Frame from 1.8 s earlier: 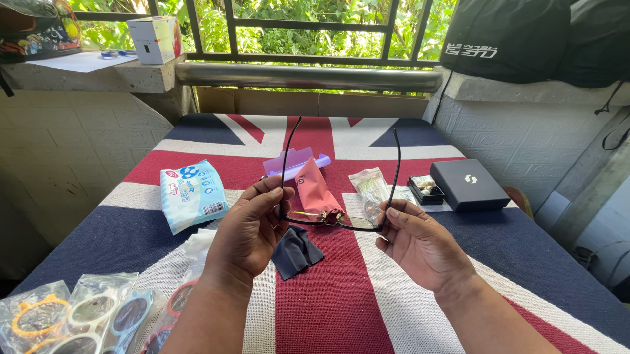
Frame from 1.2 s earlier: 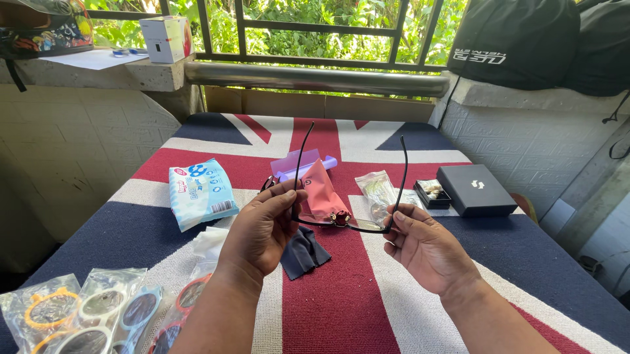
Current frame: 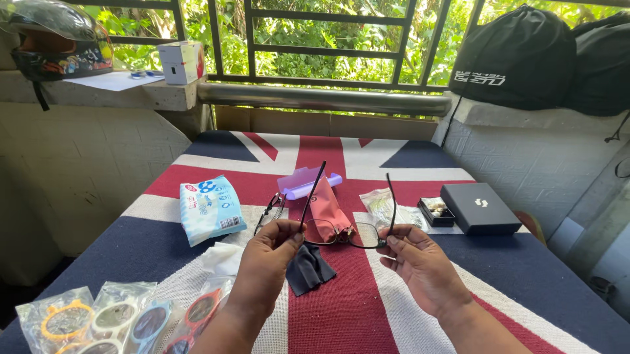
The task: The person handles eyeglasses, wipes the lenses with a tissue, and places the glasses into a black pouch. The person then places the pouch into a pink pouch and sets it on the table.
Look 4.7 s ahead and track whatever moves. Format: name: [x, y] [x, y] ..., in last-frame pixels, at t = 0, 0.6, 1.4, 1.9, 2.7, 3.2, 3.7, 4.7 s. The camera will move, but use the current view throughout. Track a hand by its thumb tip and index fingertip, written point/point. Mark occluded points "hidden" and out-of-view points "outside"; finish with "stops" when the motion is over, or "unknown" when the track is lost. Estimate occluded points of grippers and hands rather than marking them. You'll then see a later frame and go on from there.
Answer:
black thin-framed eyeglasses: [341, 237] [335, 246] [347, 250] [346, 253] [345, 255] [297, 222] [265, 223] [286, 227]
pink drawstring pouch: [329, 211] [329, 211] [329, 211] [329, 211] [329, 211] [329, 211] [324, 214] [345, 237]
left hand: [299, 236]/[302, 229] [303, 240]/[308, 234] [316, 246]/[315, 248] [313, 246]/[316, 242] [312, 244]/[317, 229] [276, 228]/[274, 224] [269, 225]/[267, 220] [234, 208]/[235, 208]
right hand: [394, 239]/[387, 233] [386, 247]/[379, 242] [379, 251]/[378, 248] [373, 260]/[372, 238] [385, 247]/[378, 249] [369, 256]/[372, 253] [351, 220]/[352, 221] [363, 233]/[354, 241]

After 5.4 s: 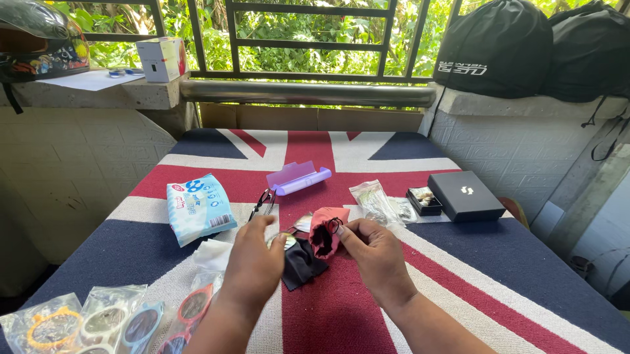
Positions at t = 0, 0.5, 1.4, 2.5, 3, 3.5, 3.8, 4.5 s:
pink drawstring pouch: [328, 229] [339, 207] [331, 253] [353, 268] [350, 274] stops
black cleaning cloth: hidden hidden hidden [307, 234] [324, 226] [326, 265] [319, 257] [323, 257]
left hand: [283, 235]/[271, 217] [319, 246]/[325, 235] [329, 263]/[322, 245] [297, 233]/[300, 223] [286, 230]/[287, 226] [326, 243]/[329, 248] [316, 239]/[315, 238] [323, 246]/[322, 249]
right hand: [340, 228]/[334, 236] [314, 254]/[314, 250] [354, 227]/[331, 232] [341, 235]/[327, 235] [365, 217]/[364, 213] [339, 225]/[334, 228] [342, 230]/[335, 228] [343, 230]/[338, 230]

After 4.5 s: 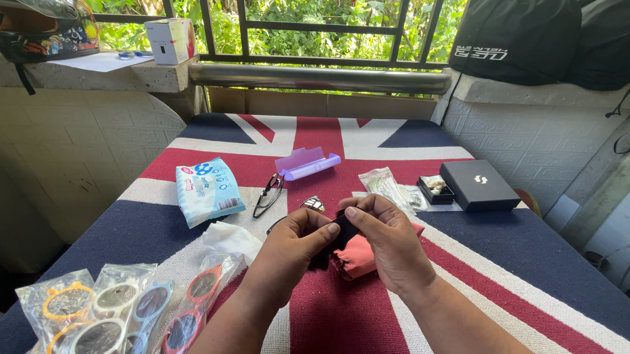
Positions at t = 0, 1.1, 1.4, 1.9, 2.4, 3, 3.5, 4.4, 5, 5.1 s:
black thin-framed eyeglasses: [309, 206] [309, 206] [304, 207] [313, 206] [346, 198] [357, 205] [352, 217] [356, 212] [338, 235] [328, 245]
black cleaning cloth: [333, 239] [346, 255] [350, 230] [352, 231] [364, 220] [364, 228] [360, 234] [364, 228] [355, 239] [348, 249]
left hand: [333, 228]/[333, 231] [334, 234]/[335, 224] [280, 221]/[268, 210] [284, 219]/[276, 219] [307, 216]/[307, 219] [322, 225]/[320, 228] [326, 230]/[332, 229] [316, 224]/[310, 207] [294, 201]/[293, 199] [287, 192]/[287, 185]
right hand: [354, 212]/[349, 212] [375, 218]/[328, 226] [375, 207]/[349, 206] [375, 211]/[353, 209] [410, 197]/[362, 191] [377, 200]/[367, 198] [370, 202]/[354, 206] [379, 195]/[363, 193] [360, 205]/[343, 207] [351, 213]/[334, 213]

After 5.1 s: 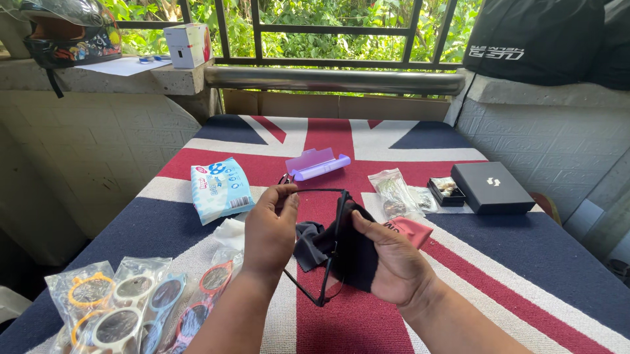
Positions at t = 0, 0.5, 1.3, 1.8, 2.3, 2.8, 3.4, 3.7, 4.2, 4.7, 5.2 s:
black thin-framed eyeglasses: [334, 244] [372, 207] [356, 197] [376, 200] [366, 187] [358, 193] [356, 189] [357, 190] [351, 189] hidden hidden
black cleaning cloth: [355, 251] [378, 220] [363, 232] [362, 224] [346, 234] [343, 233] [356, 222] [354, 216] [346, 238] [348, 244] [332, 239]
left hand: [297, 194]/[297, 187] [349, 238]/[343, 229] [326, 214]/[329, 206] [336, 221]/[329, 209] [326, 208]/[338, 212] [325, 201]/[332, 192] [366, 239]/[364, 210] [367, 246]/[359, 213] [333, 206]/[333, 206] [353, 221]/[348, 222] [336, 212]/[334, 217]
right hand: [359, 215]/[342, 216] [396, 197]/[376, 192] [385, 199]/[349, 200] [386, 200]/[358, 195] [369, 207]/[337, 205] [362, 213]/[337, 211] [372, 205]/[328, 207] [367, 204]/[325, 210] [367, 210]/[340, 208] [371, 203]/[336, 213] [356, 220]/[339, 221]

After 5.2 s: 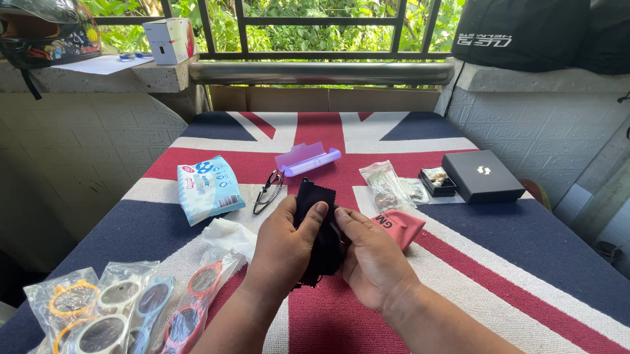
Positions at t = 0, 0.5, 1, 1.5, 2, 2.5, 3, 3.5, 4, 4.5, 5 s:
black cleaning cloth: [320, 234] [324, 233] [325, 228] [322, 238] [302, 221] [295, 216] [294, 217] [307, 226] [312, 233] [294, 218] [282, 210]
dark gray cleaning cloth: hidden hidden hidden hidden hidden hidden hidden [332, 225] [343, 243] hidden hidden
left hand: [322, 206]/[321, 212] [324, 208]/[320, 214] [324, 204]/[321, 220] [330, 213]/[337, 209] [298, 199]/[309, 196] [287, 199]/[300, 195] [282, 199]/[303, 203] [296, 196]/[312, 201] [309, 202]/[327, 201] [281, 189]/[298, 181] [264, 183]/[282, 178]
right hand: [344, 214]/[327, 216] [348, 209]/[343, 211] [341, 213]/[332, 214] [367, 189]/[323, 208] [325, 227]/[331, 217] [315, 242]/[317, 232] [304, 257]/[302, 248] [332, 216]/[330, 220] [338, 215]/[335, 189] [321, 233]/[305, 216] [331, 220]/[312, 228]

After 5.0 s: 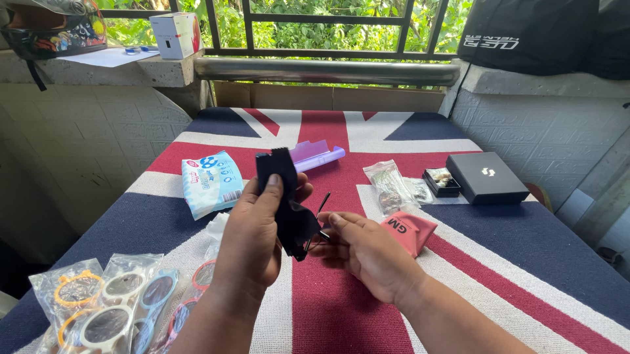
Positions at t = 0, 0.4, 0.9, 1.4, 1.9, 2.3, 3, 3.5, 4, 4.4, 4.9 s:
black thin-framed eyeglasses: [313, 226] [321, 210] hidden hidden hidden hidden hidden hidden hidden hidden hidden
pink drawstring pouch: [406, 234] [406, 234] [406, 234] [406, 234] [406, 234] [406, 234] [406, 234] [406, 234] [406, 234] [388, 242] [366, 232]
black cleaning cloth: [289, 205] [302, 209] [316, 216] [314, 219] [318, 227] [315, 219] [313, 219] [311, 210] [303, 203] [305, 207] [321, 219]
left hand: [273, 177]/[290, 172] [291, 185]/[304, 180] [304, 195]/[315, 195] [285, 179]/[280, 184] [313, 201]/[298, 208] [303, 193]/[300, 202] [290, 198]/[298, 186] [283, 189]/[287, 182] [274, 185]/[276, 178] [277, 188]/[278, 179] [291, 195]/[296, 185]
right hand: [338, 216]/[319, 223] [336, 213]/[317, 217] [321, 233]/[308, 218] [323, 237]/[311, 224] [317, 242]/[310, 225] [322, 237]/[311, 225] [329, 241]/[315, 224] [335, 224]/[328, 204] [359, 215]/[359, 207] [372, 268]/[383, 265] [367, 225]/[365, 225]

